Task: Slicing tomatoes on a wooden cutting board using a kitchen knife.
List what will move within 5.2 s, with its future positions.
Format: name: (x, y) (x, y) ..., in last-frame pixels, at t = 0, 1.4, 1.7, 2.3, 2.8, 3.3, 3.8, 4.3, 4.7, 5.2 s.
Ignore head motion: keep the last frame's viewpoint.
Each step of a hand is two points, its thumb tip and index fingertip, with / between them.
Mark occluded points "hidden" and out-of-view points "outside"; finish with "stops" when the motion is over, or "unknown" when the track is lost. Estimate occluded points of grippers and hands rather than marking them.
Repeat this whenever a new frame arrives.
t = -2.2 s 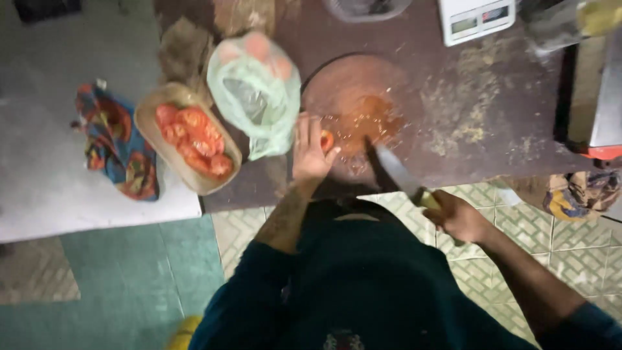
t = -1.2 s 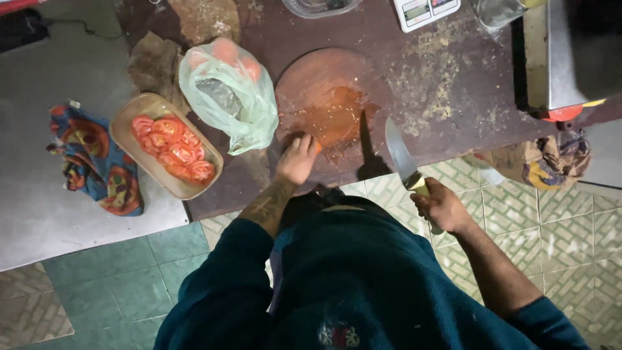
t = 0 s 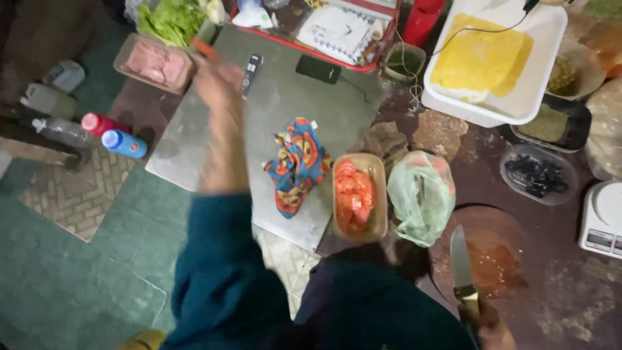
kitchen knife: (465, 282) outside outside (511, 332) (507, 321) (493, 326) (492, 285) (492, 282) (496, 322) (486, 308)
tomato: hidden (409, 175) (504, 264) (500, 289) (492, 287) (492, 287) (494, 287) (499, 284) stops
left hand: (211, 66)/(223, 69) (426, 174)/(423, 161) (512, 276)/(520, 250) (503, 302)/(509, 281) (494, 296)/(507, 282) (492, 296)/(503, 282) (490, 294)/(504, 281) (488, 293)/(504, 280) stops
right hand: (474, 306)/(469, 293) outside outside outside (510, 341)/(508, 344) (503, 348)/outside (499, 317)/(500, 311) (504, 312)/(500, 311) outside (491, 329)/(495, 321)

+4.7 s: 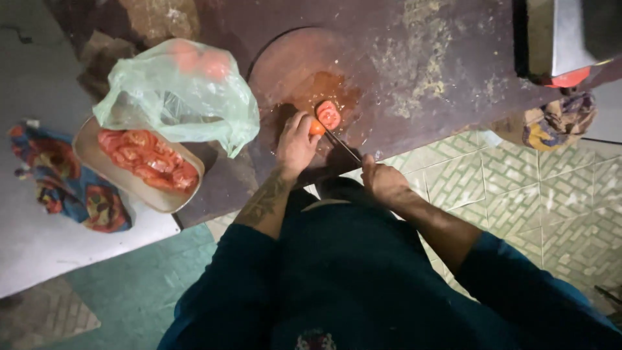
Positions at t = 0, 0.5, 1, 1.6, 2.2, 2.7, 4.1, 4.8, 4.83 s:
kitchen knife: (348, 151) (337, 143) (317, 115) (316, 129) (336, 143) (327, 136) (308, 118) (318, 131) (314, 126)
right hand: (364, 174)/(370, 166) (350, 158)/(353, 146) (336, 138)/(338, 133) (340, 146)/(341, 137) (351, 165)/(356, 159) (347, 166)/(351, 151) (332, 152)/(338, 145) (337, 161)/(345, 144) (334, 157)/(342, 143)

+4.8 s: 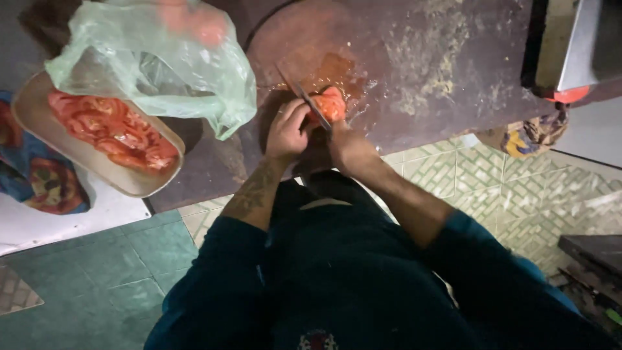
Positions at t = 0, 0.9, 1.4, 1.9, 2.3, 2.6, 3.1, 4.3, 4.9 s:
kitchen knife: (316, 111) (342, 143) (348, 133) (332, 138) (327, 142) (327, 143) (331, 164) (385, 139) (309, 148)
tomato: (328, 107) (329, 104) (349, 91) (349, 91) (349, 91) (349, 91) (349, 91) (349, 91) (282, 112)
tomato end piece: hidden hidden (319, 141) (315, 143) (317, 145) (317, 147) (319, 150) (265, 116) (264, 120)
left hand: (316, 122)/(311, 104) (315, 123)/(308, 107) (326, 152)/(316, 125) (342, 152)/(310, 113) (343, 149)/(313, 112) (342, 147)/(314, 112) (341, 151)/(311, 113) (313, 130)/(316, 116) (296, 114)/(271, 95)
right hand: (335, 147)/(344, 132) (351, 170)/(362, 158) (360, 158)/(369, 144) (340, 161)/(345, 158) (337, 170)/(343, 163) (337, 172)/(340, 160) (335, 171)/(341, 171) (383, 155)/(393, 159) (304, 162)/(315, 150)

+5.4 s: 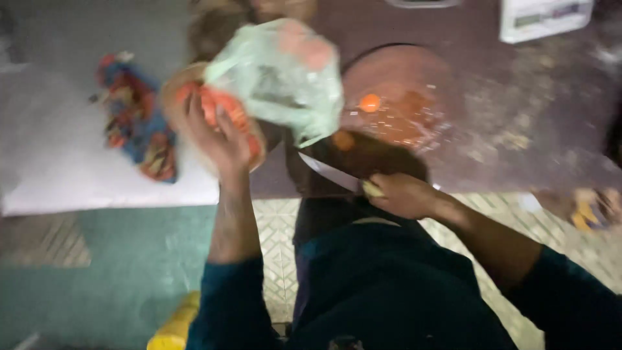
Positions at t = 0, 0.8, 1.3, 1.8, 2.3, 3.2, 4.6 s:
kitchen knife: (350, 182) (432, 181) (439, 169) (441, 176) (434, 195) (420, 231) (417, 178)
green plastic bag: (280, 78) (280, 78) (280, 78) (280, 78) (280, 78) (297, 60) (284, 73)
tomato: (293, 38) (293, 38) (293, 38) (293, 38) hidden hidden (407, 151)
left hand: (228, 104)/(205, 92) (362, 165)/(364, 153) (323, 168)/(324, 167) (346, 163)/(344, 150) (200, 158)/(205, 151) (319, 49)/(314, 41) (398, 160)/(408, 140)
right hand: (370, 197)/(376, 188) (440, 209)/(445, 205) (443, 195)/(448, 187) (448, 200)/(449, 190) unknown

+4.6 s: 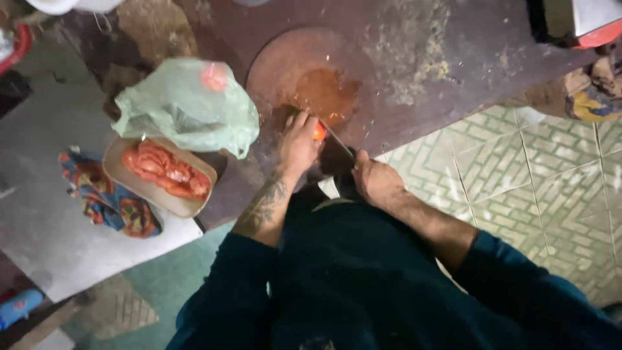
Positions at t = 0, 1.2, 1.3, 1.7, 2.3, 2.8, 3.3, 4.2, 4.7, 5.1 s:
kitchen knife: (346, 149) (345, 151) (348, 146) (336, 137) (332, 134) (310, 117) (325, 131) (308, 118) (331, 135) (336, 142)
tomato: (317, 130) (305, 133) (304, 126) (303, 127) (304, 126) (298, 121) (296, 123) (296, 115) (297, 116) (292, 119)
left hand: (318, 140)/(317, 119) (315, 139)/(307, 121) (315, 139)/(308, 122) (314, 137)/(304, 117) (314, 137)/(303, 118) (311, 137)/(301, 118) (311, 137)/(301, 120) (304, 142)/(300, 121) (308, 139)/(299, 121) (310, 137)/(299, 122)
right hand: (355, 168)/(363, 163) (359, 165)/(365, 159) (360, 167)/(367, 157) (349, 154)/(354, 145) (347, 150)/(350, 141) (334, 137)/(336, 129) (347, 155)/(347, 146) (336, 147)/(338, 133) (350, 161)/(353, 142) (357, 161)/(358, 142)

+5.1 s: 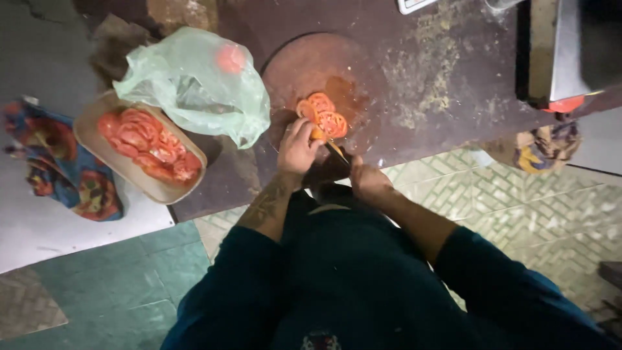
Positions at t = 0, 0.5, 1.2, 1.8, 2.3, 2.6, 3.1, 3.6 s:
kitchen knife: (339, 154) (326, 137) (348, 162) (341, 160) (326, 146) (332, 151) (349, 165) (343, 160)
right hand: (356, 175)/(360, 157) (339, 155)/(343, 142) (362, 185)/(369, 173) (356, 174)/(360, 176) (342, 168)/(349, 157) (347, 172)/(352, 163) (360, 187)/(369, 175) (355, 187)/(366, 171)

